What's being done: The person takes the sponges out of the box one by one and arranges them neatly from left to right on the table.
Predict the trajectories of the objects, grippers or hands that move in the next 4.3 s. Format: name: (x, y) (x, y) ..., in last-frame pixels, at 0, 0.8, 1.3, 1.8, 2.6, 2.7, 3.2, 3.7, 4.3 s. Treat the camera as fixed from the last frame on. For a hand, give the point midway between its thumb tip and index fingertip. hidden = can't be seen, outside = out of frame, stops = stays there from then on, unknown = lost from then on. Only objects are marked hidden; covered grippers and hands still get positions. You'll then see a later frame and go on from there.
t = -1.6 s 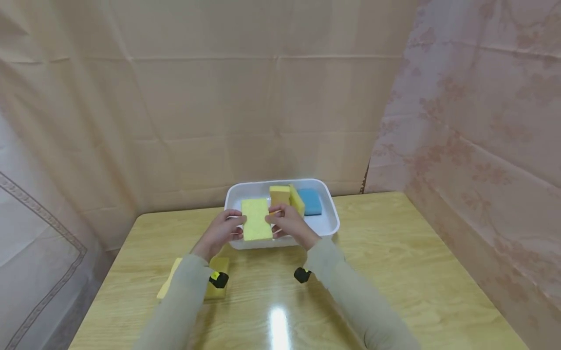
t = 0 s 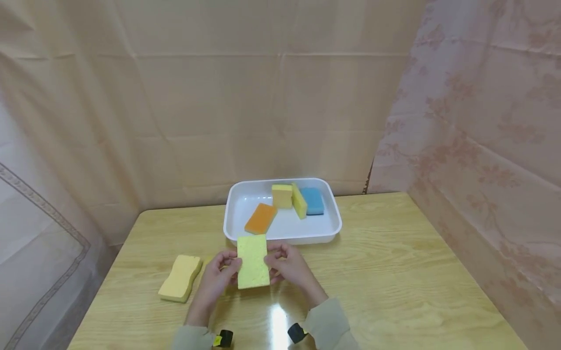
pale yellow flat sponge: (252, 262) (253, 270) stops
left hand: (242, 257) (243, 271) (246, 276) (247, 279) (246, 277) (247, 279) (247, 284) stops
right hand: (265, 254) (266, 264) (265, 267) stops

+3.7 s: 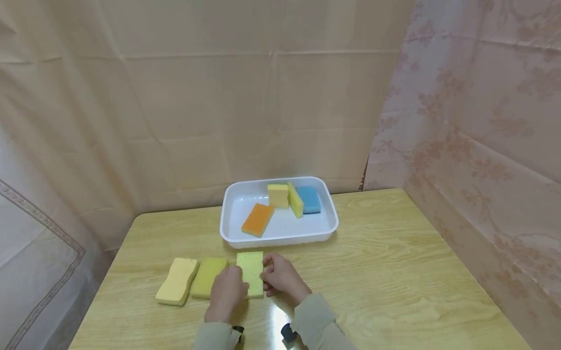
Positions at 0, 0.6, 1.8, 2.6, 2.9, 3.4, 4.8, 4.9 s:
left hand: (244, 284) (241, 283) (249, 221) (242, 208) (242, 208) (249, 211) (250, 220) (249, 220)
right hand: (262, 271) (261, 271) (270, 212) (274, 198) (275, 204) (272, 208) (266, 210) (266, 211)

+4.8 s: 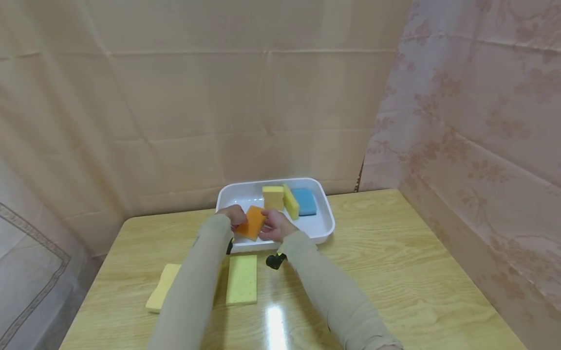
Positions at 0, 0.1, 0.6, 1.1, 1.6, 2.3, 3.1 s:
orange sponge: (252, 223) (252, 223) (251, 222) (252, 223) (254, 220) (262, 207) (268, 202)
left hand: (244, 223) (244, 223) (243, 223) (243, 224) (247, 219) (253, 205) (258, 203)
right hand: (261, 212) (260, 213) (261, 214) (261, 213) (264, 211) (270, 197) (277, 194)

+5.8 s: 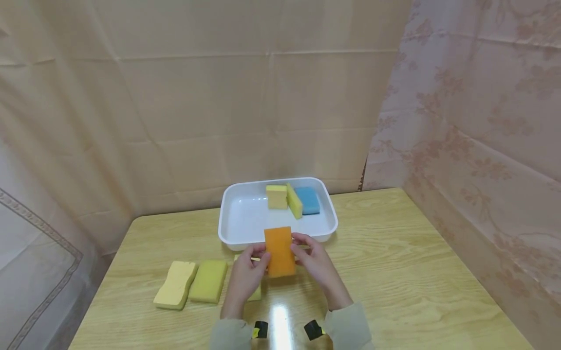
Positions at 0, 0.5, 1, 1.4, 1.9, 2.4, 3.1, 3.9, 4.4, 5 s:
orange sponge: (280, 252) (280, 259) (279, 264) (280, 269) stops
left hand: (270, 250) (271, 258) (271, 263) (271, 267) (272, 269) (272, 270) (272, 273) stops
right hand: (292, 239) (292, 245) (291, 252) (291, 256) (291, 258) (291, 260) stops

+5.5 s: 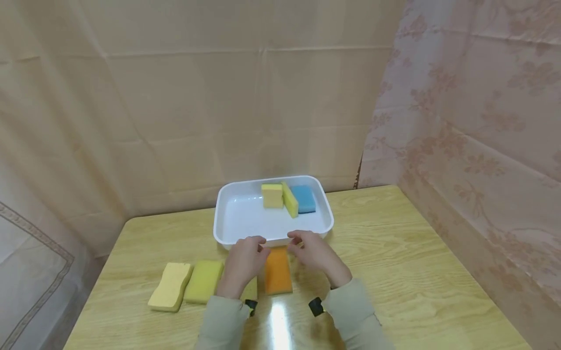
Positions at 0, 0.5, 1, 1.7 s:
left hand: (268, 247) (265, 218) (263, 193) (257, 182)
right hand: (288, 242) (283, 211) (283, 190) (282, 181)

